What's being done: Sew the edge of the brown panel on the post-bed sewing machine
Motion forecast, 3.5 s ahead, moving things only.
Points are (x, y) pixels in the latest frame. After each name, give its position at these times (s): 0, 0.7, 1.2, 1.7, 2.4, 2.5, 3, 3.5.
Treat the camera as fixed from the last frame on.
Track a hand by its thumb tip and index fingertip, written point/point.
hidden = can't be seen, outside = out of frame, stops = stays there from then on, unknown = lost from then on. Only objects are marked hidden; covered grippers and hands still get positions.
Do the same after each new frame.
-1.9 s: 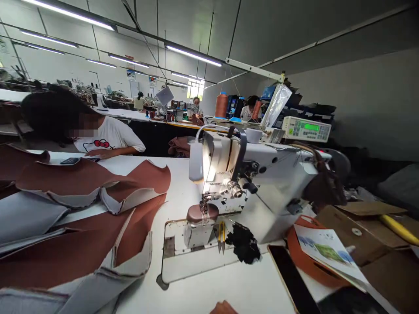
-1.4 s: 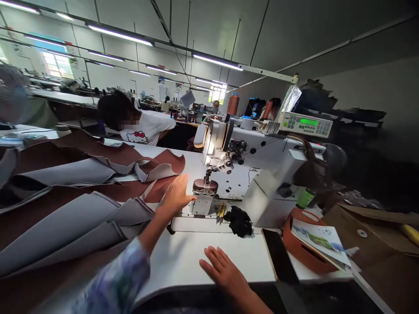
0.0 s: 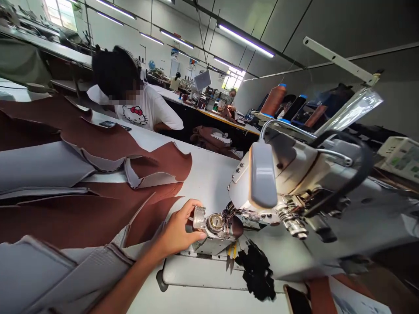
brown and metal bobbin cover: (198, 218) (200, 224) (200, 221) (203, 217) (215, 221) stops
thin sewing thread: hidden hidden (223, 242) (221, 235) (233, 261) (234, 259) (236, 253) (243, 256)
left hand: (201, 235)/(203, 212) (197, 233)/(201, 207) (202, 233)/(205, 210) (209, 227)/(206, 208) (228, 248)/(227, 247) (231, 247)/(230, 253) (226, 250)/(222, 245) (241, 247)/(233, 252)

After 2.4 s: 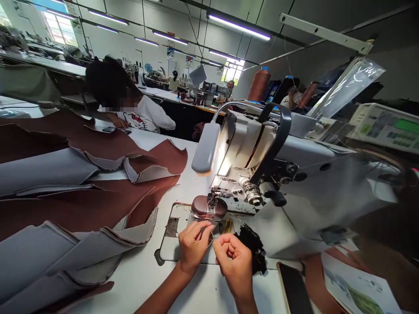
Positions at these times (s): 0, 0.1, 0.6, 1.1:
thin sewing thread: (213, 238) (213, 236) (216, 231) (222, 233)
left hand: (210, 227)/(211, 227) (211, 226)/(211, 232) (202, 227)/(204, 225) (220, 225)/(215, 231)
right hand: (215, 242)/(216, 251) (217, 244)/(218, 253) (224, 240)/(223, 247) (229, 251)/(227, 258)

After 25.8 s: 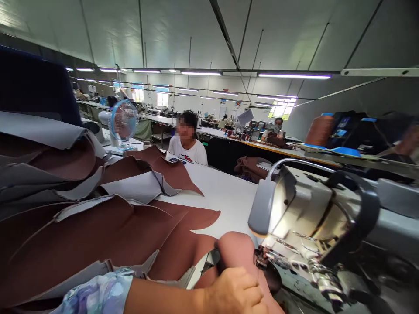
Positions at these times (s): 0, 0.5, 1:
brown leather panel: (242, 270) (273, 307) (280, 306)
left hand: (268, 309)/(252, 307) outside/(273, 303) (283, 308)/(271, 292)

